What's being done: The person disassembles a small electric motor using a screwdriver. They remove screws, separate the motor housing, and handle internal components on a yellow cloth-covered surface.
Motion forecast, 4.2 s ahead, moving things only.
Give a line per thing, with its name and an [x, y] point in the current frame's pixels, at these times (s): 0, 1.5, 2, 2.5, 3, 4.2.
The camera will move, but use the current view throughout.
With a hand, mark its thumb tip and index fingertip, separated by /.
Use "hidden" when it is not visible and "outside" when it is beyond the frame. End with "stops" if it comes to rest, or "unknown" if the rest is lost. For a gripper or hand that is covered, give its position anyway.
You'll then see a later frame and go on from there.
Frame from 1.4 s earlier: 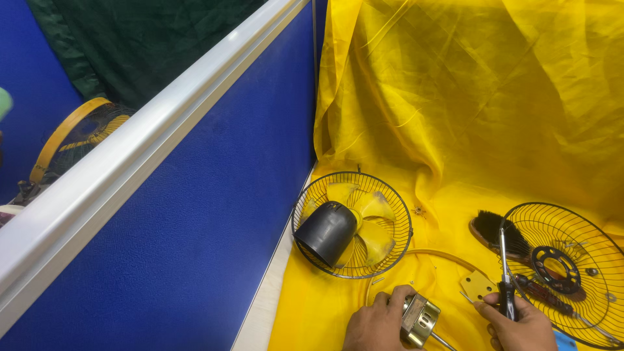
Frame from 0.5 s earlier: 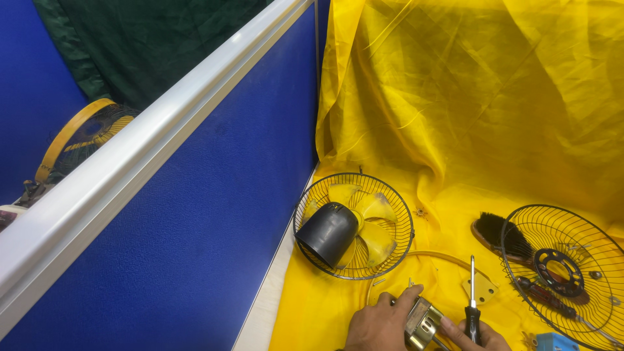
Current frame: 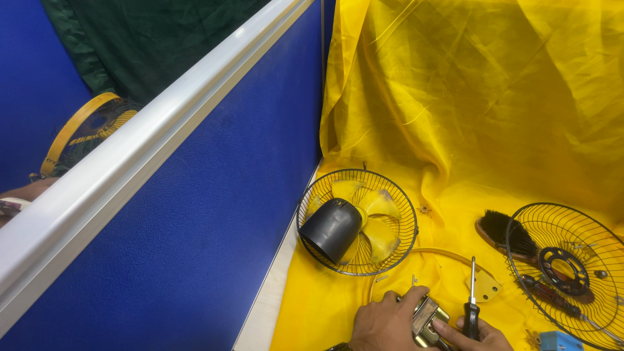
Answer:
small metal electric motor: [427, 321] [428, 302] [427, 297] [426, 301] [425, 308] [424, 314]
black-handled screwdriver: [472, 305] [473, 284] [467, 284] [530, 326] [494, 337] [485, 340]
left hand: outside/[421, 288] [446, 332]/[405, 280] [443, 327]/[405, 284] [440, 335]/[407, 275] [433, 342]/[414, 275] [424, 350]/[419, 286]
right hand: [442, 326]/[453, 330] [441, 312]/[460, 311] [438, 312]/[462, 315] [522, 338]/[514, 348] outside/[500, 350] [504, 350]/[509, 350]

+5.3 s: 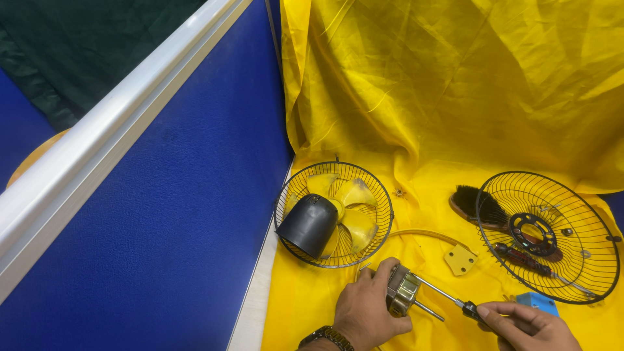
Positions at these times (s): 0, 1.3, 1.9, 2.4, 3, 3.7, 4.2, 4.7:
right hand: [487, 312]/[486, 312] [504, 300]/[481, 311] [502, 304]/[493, 301] [496, 311]/[500, 298] [496, 317]/[502, 306] [496, 308]/[501, 301] [498, 320]/[504, 305] [501, 313]/[504, 303]

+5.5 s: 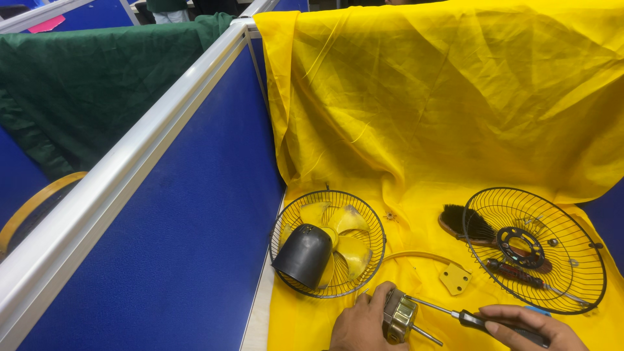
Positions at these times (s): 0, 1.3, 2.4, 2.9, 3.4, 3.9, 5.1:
black-handled screwdriver: [459, 316] [458, 316] [458, 315] [457, 316] [459, 317] [457, 321] [449, 324]
right hand: [493, 326]/[493, 315] [502, 311]/[493, 308] [509, 317]/[499, 310] [492, 324]/[495, 308] [501, 322]/[497, 309] [508, 320]/[492, 318] [484, 344]/[479, 323]

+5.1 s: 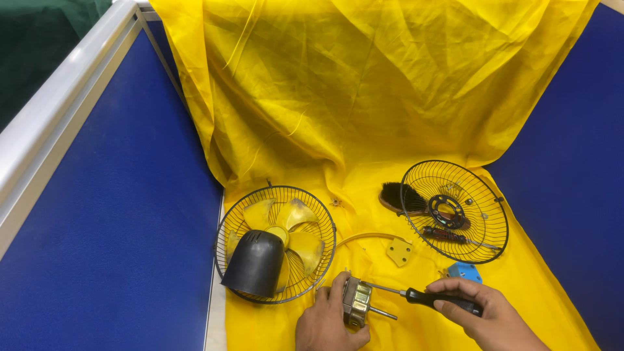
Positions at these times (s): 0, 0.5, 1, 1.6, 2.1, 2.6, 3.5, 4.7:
left hand: [366, 332]/[343, 272] [361, 332]/[344, 273] [362, 331]/[344, 271] [346, 300]/[343, 265] [344, 299]/[341, 271] [348, 298]/[340, 268] [354, 305]/[342, 269] [353, 316]/[343, 271]
right hand: [439, 306]/[432, 287] [443, 285]/[442, 282] [450, 286]/[440, 291] [439, 288]/[428, 283] [434, 296]/[430, 276] [433, 307]/[432, 281] [441, 282]/[432, 278] [434, 277]/[429, 271]

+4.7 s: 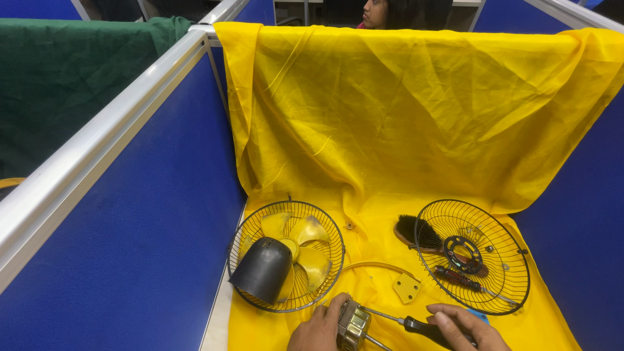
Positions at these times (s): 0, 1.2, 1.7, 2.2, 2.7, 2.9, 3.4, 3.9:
right hand: [438, 318]/[434, 311] [441, 318]/[436, 310] [436, 323]/[436, 306] [439, 327]/[439, 307] [439, 324]/[441, 305] [439, 318]/[439, 305] [445, 316]/[440, 308] [445, 322]/[447, 301]

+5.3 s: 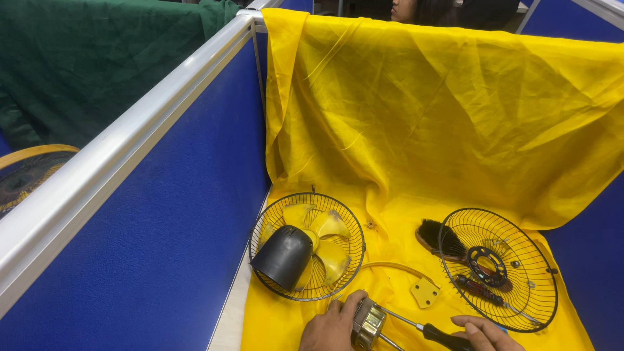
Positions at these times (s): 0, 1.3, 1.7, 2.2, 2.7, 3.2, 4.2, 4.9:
left hand: [365, 347]/[360, 290] [362, 344]/[360, 291] [360, 332]/[361, 289] [361, 337]/[359, 292] [364, 345]/[359, 292] [360, 342]/[359, 293] [358, 341]/[359, 291] [361, 336]/[359, 290]
right hand: [471, 328]/[461, 322] [468, 330]/[463, 322] [463, 337]/[465, 323] [466, 345]/[468, 319] [465, 342]/[469, 321] [455, 340]/[457, 328] [465, 331]/[457, 324] [462, 331]/[463, 322]

